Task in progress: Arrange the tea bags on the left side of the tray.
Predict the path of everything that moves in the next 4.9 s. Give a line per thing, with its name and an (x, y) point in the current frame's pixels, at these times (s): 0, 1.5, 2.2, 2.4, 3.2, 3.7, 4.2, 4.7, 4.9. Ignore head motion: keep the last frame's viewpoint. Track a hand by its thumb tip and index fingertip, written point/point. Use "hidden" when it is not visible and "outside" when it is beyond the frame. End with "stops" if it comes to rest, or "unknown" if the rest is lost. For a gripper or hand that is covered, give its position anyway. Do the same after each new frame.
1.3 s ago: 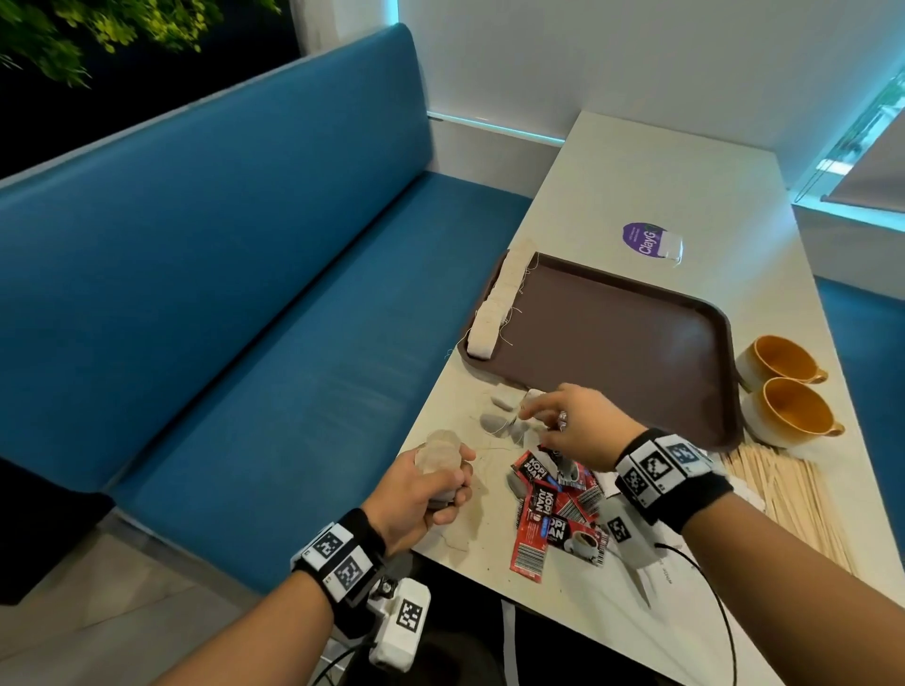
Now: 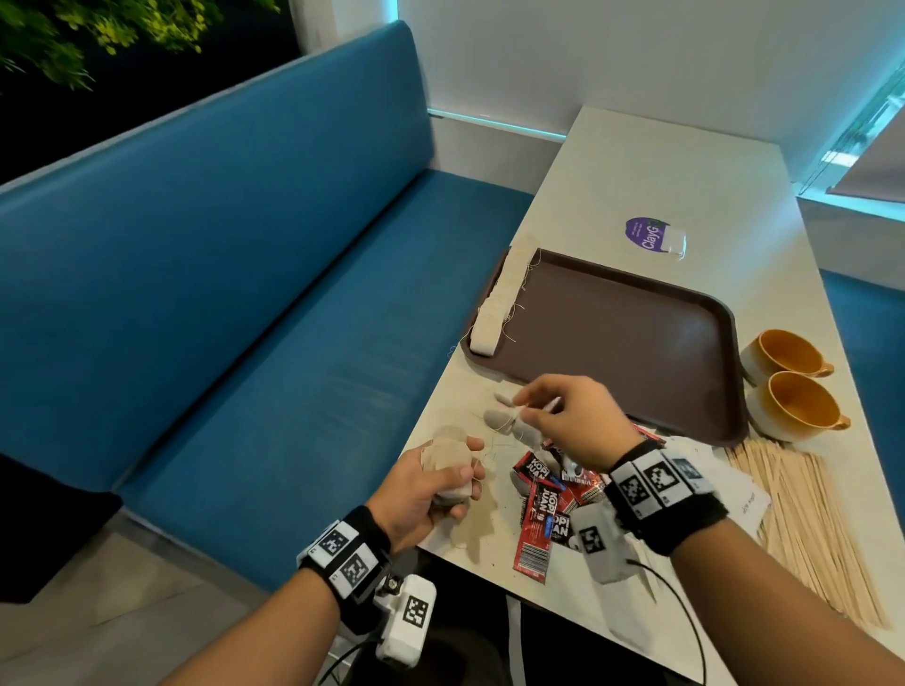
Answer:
white tea bag: hidden (543, 404) (544, 399) (544, 399) (544, 399) (538, 396) (530, 408) (523, 419) (530, 414)
red Kopi Juan coffee sachet: (537, 533) (537, 533) (537, 533) (537, 533) (551, 489) (547, 516) stops
left hand: (476, 471)/(481, 447) (464, 438)/(475, 440) (485, 480)/(478, 459) stops
right hand: (519, 411)/(515, 403) (561, 407)/(554, 399) (471, 451)/(473, 433) (522, 496)/(525, 489) (571, 512)/(571, 512) (521, 442)/(521, 408) (529, 423)/(523, 411) (517, 432)/(529, 415) (524, 430)/(524, 399)

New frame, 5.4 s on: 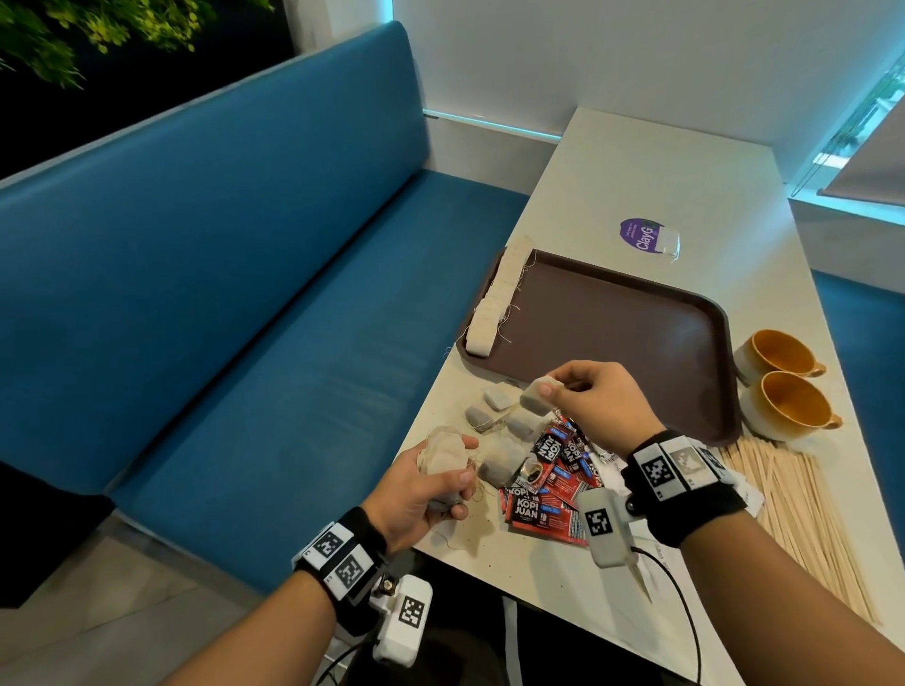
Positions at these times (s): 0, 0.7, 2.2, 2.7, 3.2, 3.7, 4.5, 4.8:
white tea bag: (539, 396) (509, 450) (459, 467) hidden hidden hidden hidden hidden
red Kopi Juan coffee sachet: (543, 518) (543, 518) (543, 518) (543, 518) (543, 518) (548, 564) stops
left hand: (475, 478)/(475, 445) (476, 477)/(476, 445) (423, 416)/(480, 447) (477, 480)/(477, 450) stops
right hand: (541, 380)/(543, 387) (506, 463)/(505, 434) (458, 474)/(461, 462) (486, 422)/(501, 416) (512, 454)/(511, 446) (504, 441)/(516, 421) (509, 486)/(513, 480) (508, 480)/(509, 450)

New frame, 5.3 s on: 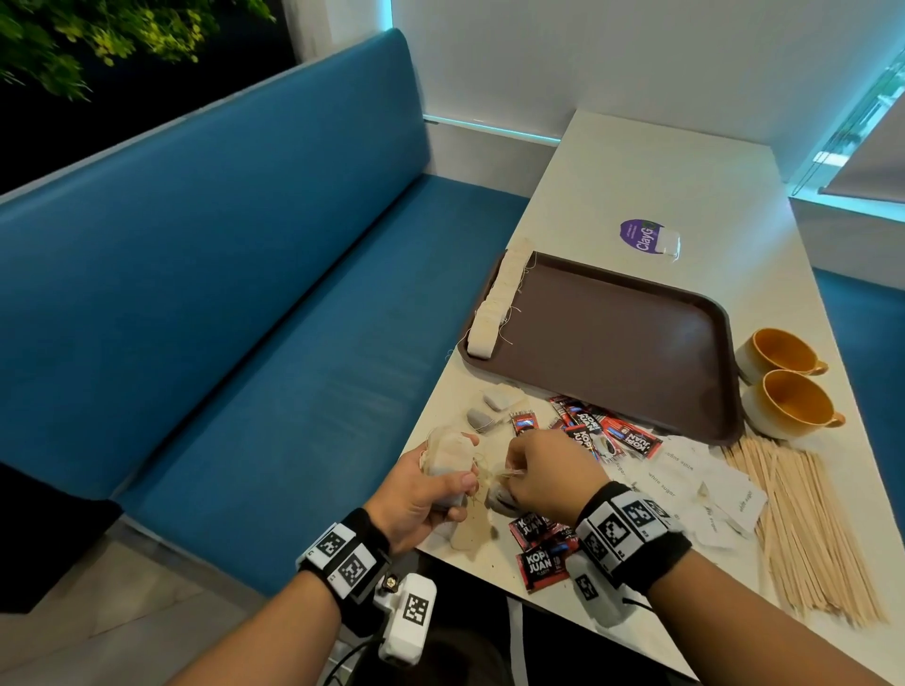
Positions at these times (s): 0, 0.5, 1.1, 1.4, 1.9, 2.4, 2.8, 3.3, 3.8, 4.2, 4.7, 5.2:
white tea bag: (501, 494) (486, 447) (452, 452) hidden hidden hidden hidden hidden hidden hidden hidden hidden
white tea bag: (502, 397) (502, 397) (502, 397) (502, 397) (502, 397) (493, 419) (499, 419) (507, 419) (491, 461) (489, 461) (506, 456) (519, 428)
white tea bag: (482, 417) (482, 417) (482, 417) (482, 417) (482, 417) (487, 441) (490, 472) (490, 472) (493, 479) (496, 485) (499, 491) (505, 442)
red Kopi Juan coffee sachet: (549, 564) (549, 564) (549, 564) (552, 562) (539, 492) (544, 513) stops
left hand: (481, 481)/(476, 445) (452, 431)/(478, 445) (478, 476)/(480, 461) (479, 474)/(479, 454) (480, 471)/(480, 452) (477, 468)/(475, 449) (477, 469)/(475, 450) (477, 471)/(475, 448) (475, 469)/(470, 448) (475, 468)/(471, 450) (476, 469)/(472, 451) (482, 487)/(472, 448)
right hand: (511, 477)/(513, 476) (487, 443)/(497, 436) (491, 456)/(494, 438) (549, 580)/(518, 532) (531, 500)/(512, 463) (490, 444)/(479, 406) (505, 413)/(508, 393) (512, 404)/(516, 407) (496, 463)/(498, 453) (496, 463)/(484, 433) (494, 467)/(499, 460) (525, 425)/(522, 420)

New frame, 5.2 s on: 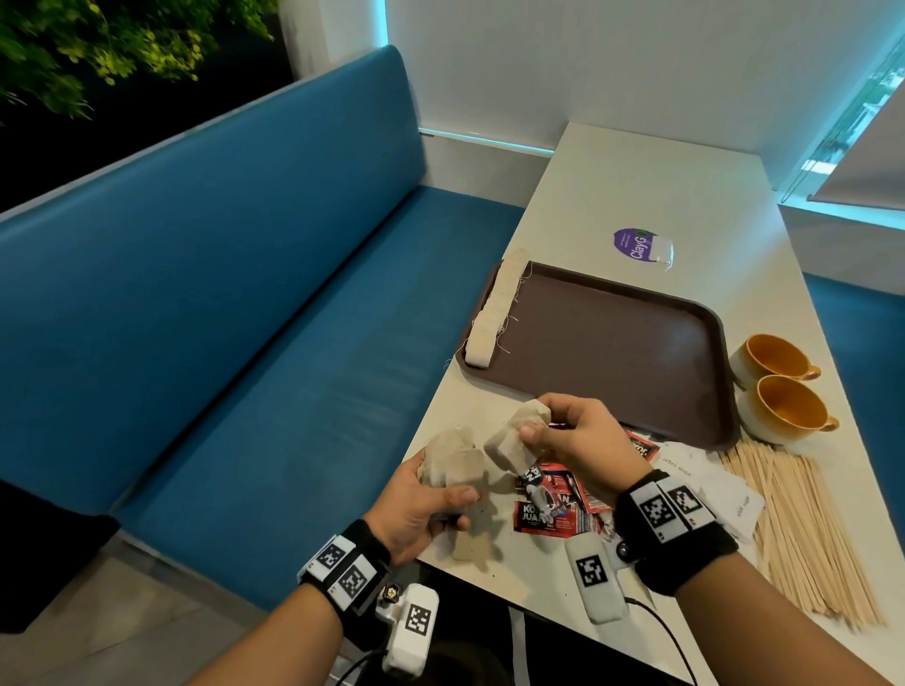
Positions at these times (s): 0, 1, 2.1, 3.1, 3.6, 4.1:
bunch of white tea bags: (452, 465) (447, 473) (434, 461) (439, 463) stops
white tea bag: hidden hidden (587, 413) (599, 465) (605, 487) (635, 432)
white tea bag: (518, 437) (451, 459) hidden hidden hidden hidden
red Kopi Juan coffee sachet: hidden hidden (548, 453) (527, 451) (501, 450) (501, 450)
left hand: (482, 496)/(471, 457) (476, 483)/(474, 471) (463, 467)/(464, 445) (463, 470)/(467, 447) stops
right hand: (523, 433)/(520, 428) (445, 455)/(462, 445) (581, 408)/(587, 419) (546, 506)/(551, 511) (609, 465)/(609, 470) (625, 431)/(631, 438)

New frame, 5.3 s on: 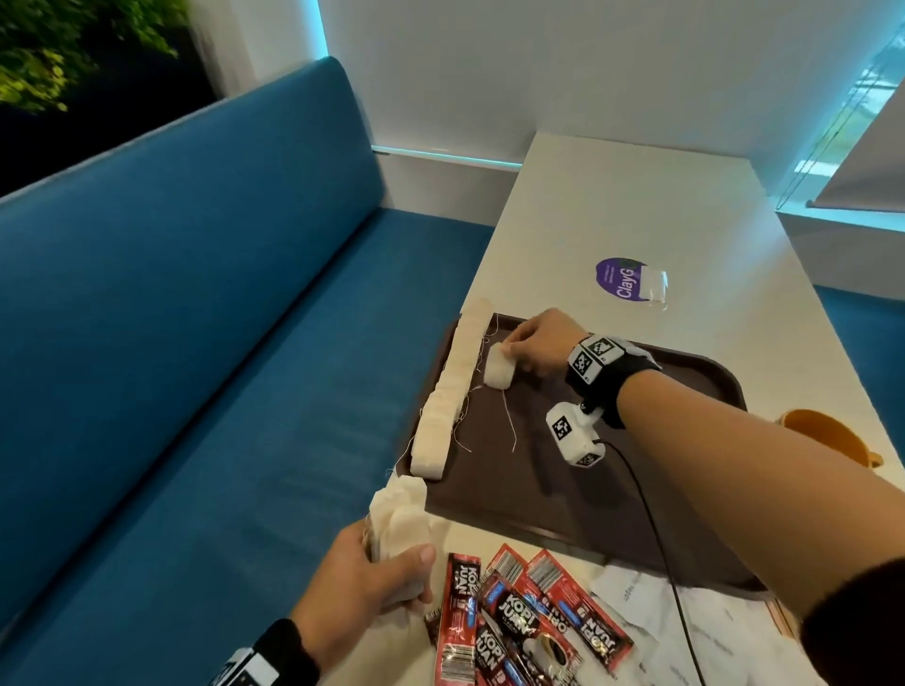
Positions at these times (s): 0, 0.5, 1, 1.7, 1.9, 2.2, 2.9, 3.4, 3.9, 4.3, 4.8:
bunch of white tea bags: (400, 528) (398, 528) (402, 528) (397, 533) (396, 530) (397, 527) (400, 536) (399, 535) (398, 530) (393, 527) (391, 551)
white tea bag: (499, 366) (501, 323) stops
white tea bag: hidden hidden hidden (426, 534) (447, 517) (502, 408) (494, 347) (497, 335) stops
left hand: (438, 553)/(421, 544) (438, 559)/(424, 535) (440, 565)/(425, 537) (435, 577)/(428, 520) (433, 574)/(427, 530) (433, 560)/(423, 531) (435, 565)/(424, 541) (435, 564)/(425, 537) (435, 561)/(425, 537) (431, 569)/(422, 538) (384, 521)/(427, 527)
right hand: (507, 348)/(505, 353) (505, 311)/(512, 309) (491, 339)/(488, 336) (430, 524)/(445, 519) (452, 501)/(465, 498) (515, 393)/(523, 396) (498, 340)/(507, 343) (500, 328)/(513, 324) (499, 339)/(502, 336) (422, 521)/(410, 499) (401, 574)/(415, 542)

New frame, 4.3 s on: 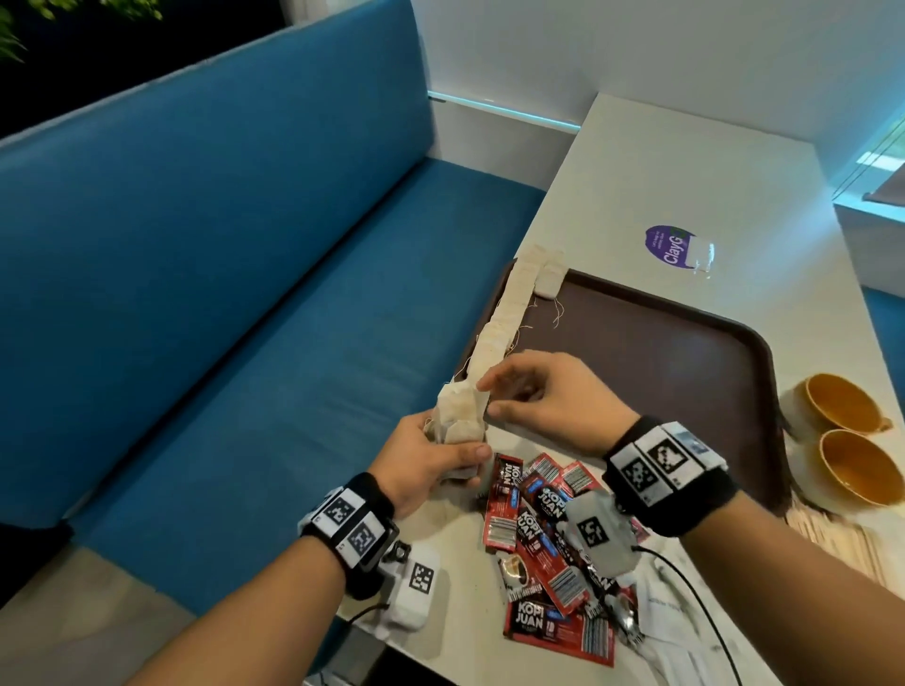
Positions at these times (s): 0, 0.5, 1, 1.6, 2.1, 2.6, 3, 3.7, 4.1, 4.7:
bunch of white tea bags: (458, 420) (458, 436) (468, 436) (494, 333) (489, 308) (495, 293) (495, 289) (494, 291) (493, 290) (501, 296)
white tea bag: hidden hidden (496, 422) (564, 320) (541, 333) (544, 296) (549, 288) hidden hidden hidden
white tea bag: hidden hidden hidden hidden hidden hidden hidden (514, 284) (521, 297) (553, 283)
left hand: (491, 454)/(480, 433) (463, 404)/(484, 426) (479, 424)/(485, 434) (505, 320)/(511, 327) (503, 296)/(505, 304) (515, 285)/(510, 290) (517, 278)/(507, 287) (515, 292)/(512, 292) (523, 285)/(518, 285) (517, 298)/(515, 297)
right hand: (489, 413)/(481, 394) (465, 454)/(477, 432) (510, 415)/(513, 418) (578, 311)/(582, 316) (550, 319)/(554, 321) (551, 282)/(559, 286) (556, 274)/(569, 265) (530, 262)/(526, 266) (530, 285)/(530, 288) (570, 268)/(568, 275)

